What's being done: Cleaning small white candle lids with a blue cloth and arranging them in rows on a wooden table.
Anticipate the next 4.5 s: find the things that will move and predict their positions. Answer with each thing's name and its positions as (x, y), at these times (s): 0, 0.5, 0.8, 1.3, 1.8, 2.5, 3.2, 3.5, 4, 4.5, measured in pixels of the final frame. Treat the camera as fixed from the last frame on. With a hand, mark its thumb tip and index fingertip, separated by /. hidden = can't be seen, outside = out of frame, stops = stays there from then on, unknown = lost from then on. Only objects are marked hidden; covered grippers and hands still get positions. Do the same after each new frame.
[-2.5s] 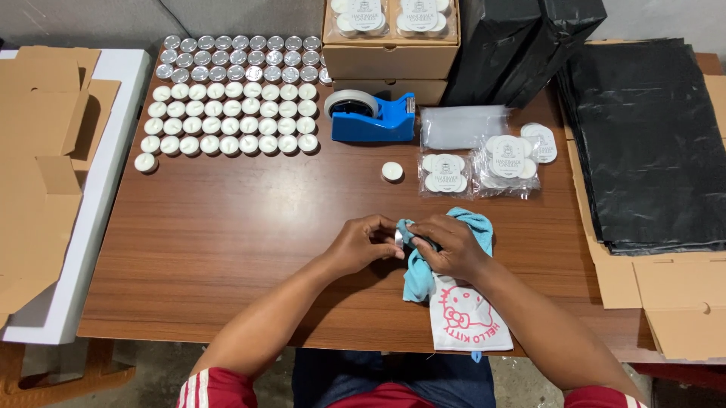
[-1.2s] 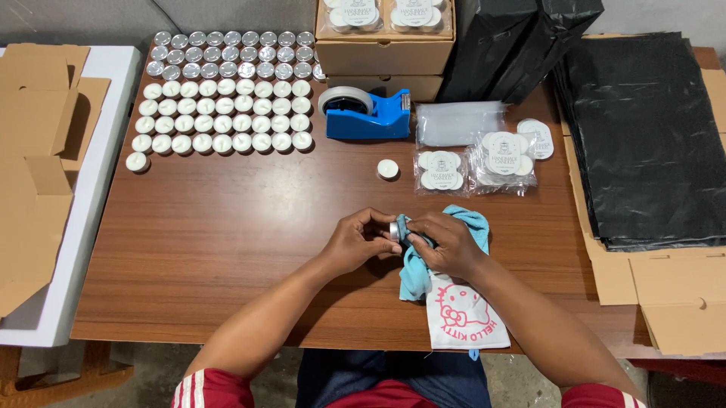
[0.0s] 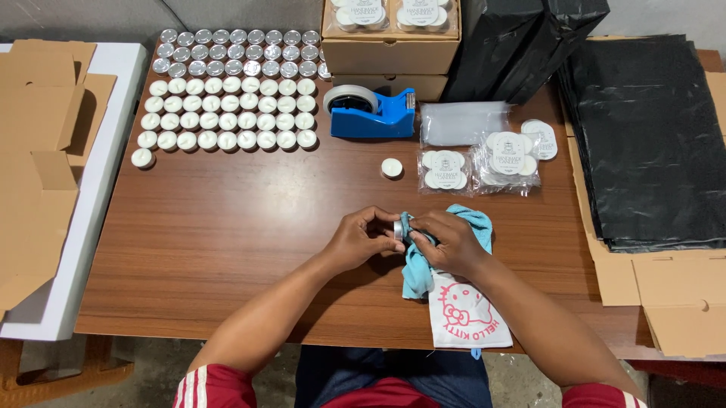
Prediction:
white tealight candle in metal cup: (398, 230) (397, 231) (394, 225) (396, 231) (394, 227) (395, 230) (394, 229) (392, 227) (391, 227) (391, 216)
left hand: (403, 246)/(398, 216) (404, 248)/(401, 219) (399, 241)/(396, 213) (402, 247)/(399, 218) (399, 242)/(396, 214) (403, 247)/(399, 217) (398, 245)/(395, 217) (395, 240)/(392, 211) (396, 245)/(393, 218) (398, 232)/(395, 208)

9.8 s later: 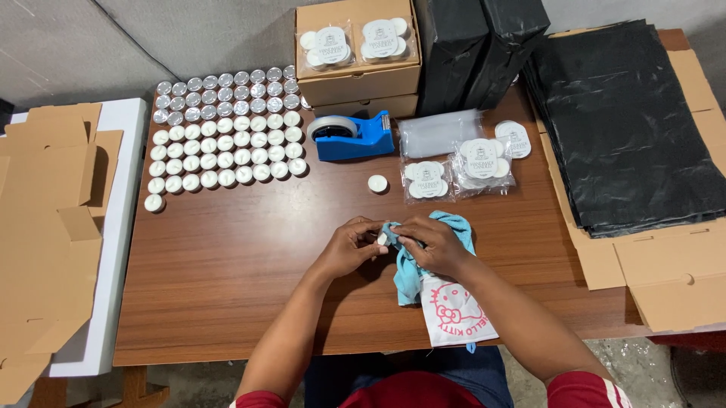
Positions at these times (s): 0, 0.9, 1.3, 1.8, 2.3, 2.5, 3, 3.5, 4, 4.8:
white tealight candle in metal cup: (382, 239) (382, 239) (382, 239) (383, 240) (381, 238) (382, 239) (383, 240) (384, 236) (379, 226) (351, 188)
left hand: (389, 249)/(388, 224) (390, 251)/(388, 227) (393, 248)/(388, 227) (392, 254)/(388, 230) (389, 251)/(386, 222) (389, 250)/(386, 226) (388, 252)/(386, 228) (391, 247)/(386, 227) (383, 239)/(377, 213) (358, 196)/(345, 174)

